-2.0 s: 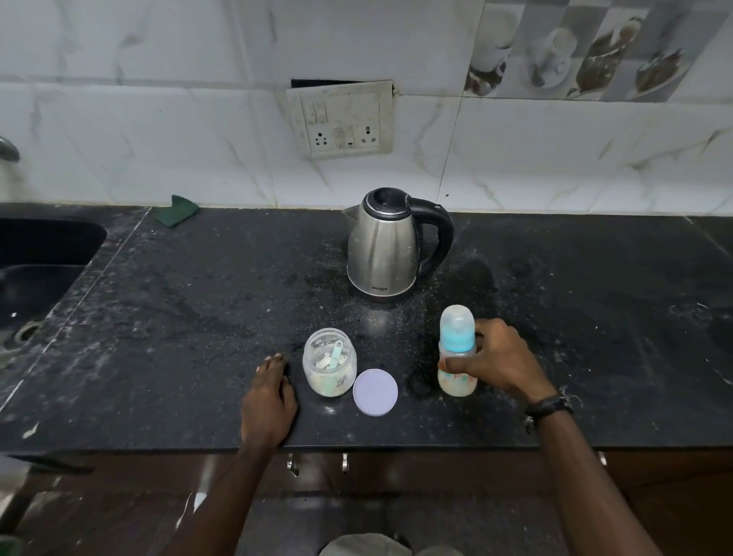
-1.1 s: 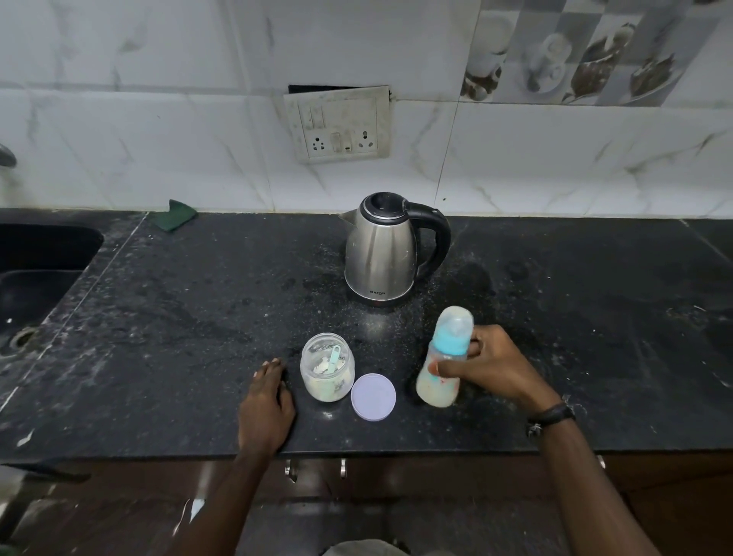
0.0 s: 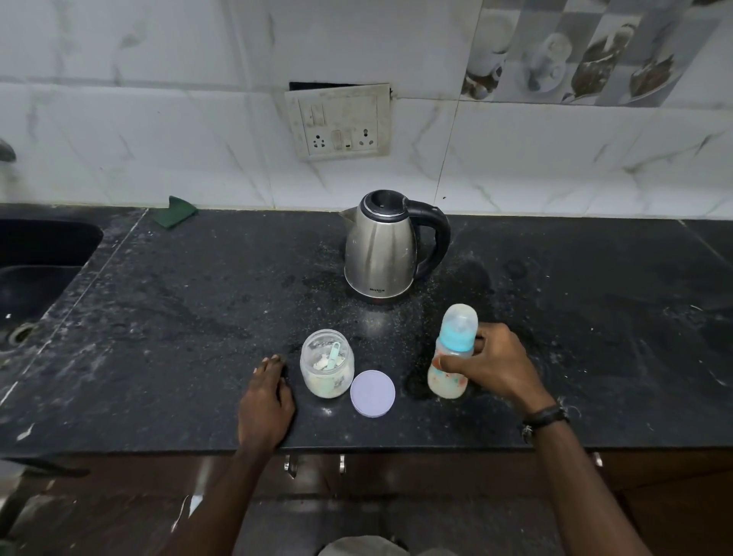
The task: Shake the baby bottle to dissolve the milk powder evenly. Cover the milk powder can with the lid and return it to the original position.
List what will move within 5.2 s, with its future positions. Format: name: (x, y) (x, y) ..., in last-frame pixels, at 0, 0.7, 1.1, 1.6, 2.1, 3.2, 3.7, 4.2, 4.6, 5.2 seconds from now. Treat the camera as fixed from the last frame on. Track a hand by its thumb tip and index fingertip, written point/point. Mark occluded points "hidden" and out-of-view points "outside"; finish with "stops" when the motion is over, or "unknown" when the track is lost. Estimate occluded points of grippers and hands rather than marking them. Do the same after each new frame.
baby bottle with blue collar: (454, 352) (453, 360) (452, 352) (451, 357) (450, 362) (451, 366) (452, 371) (423, 309) (412, 304) (411, 303)
right hand: (437, 363)/(446, 344) (436, 373)/(445, 353) (436, 368)/(446, 350) (433, 368)/(446, 350) (432, 374)/(449, 358) (438, 382)/(444, 363) (443, 390)/(445, 369) (406, 321)/(424, 300) (395, 314)/(418, 296) (397, 326)/(424, 304)

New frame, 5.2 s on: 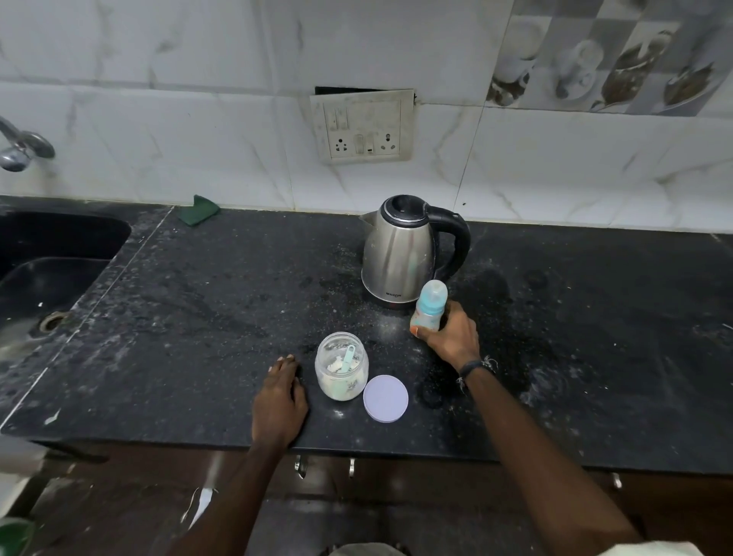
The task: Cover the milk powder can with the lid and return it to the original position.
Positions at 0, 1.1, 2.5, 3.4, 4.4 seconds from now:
round lavender lid: (386, 398) (383, 398) (339, 362) stops
left hand: (295, 386)/(296, 365) (368, 391)/(331, 347) (369, 400)/(333, 356) (373, 399)/(325, 355) (370, 403)/(326, 359)
right hand: (413, 332)/(440, 311) (374, 414)/(383, 378) (338, 385)/(327, 343) (339, 385)/(337, 342) (323, 378)/(347, 347)

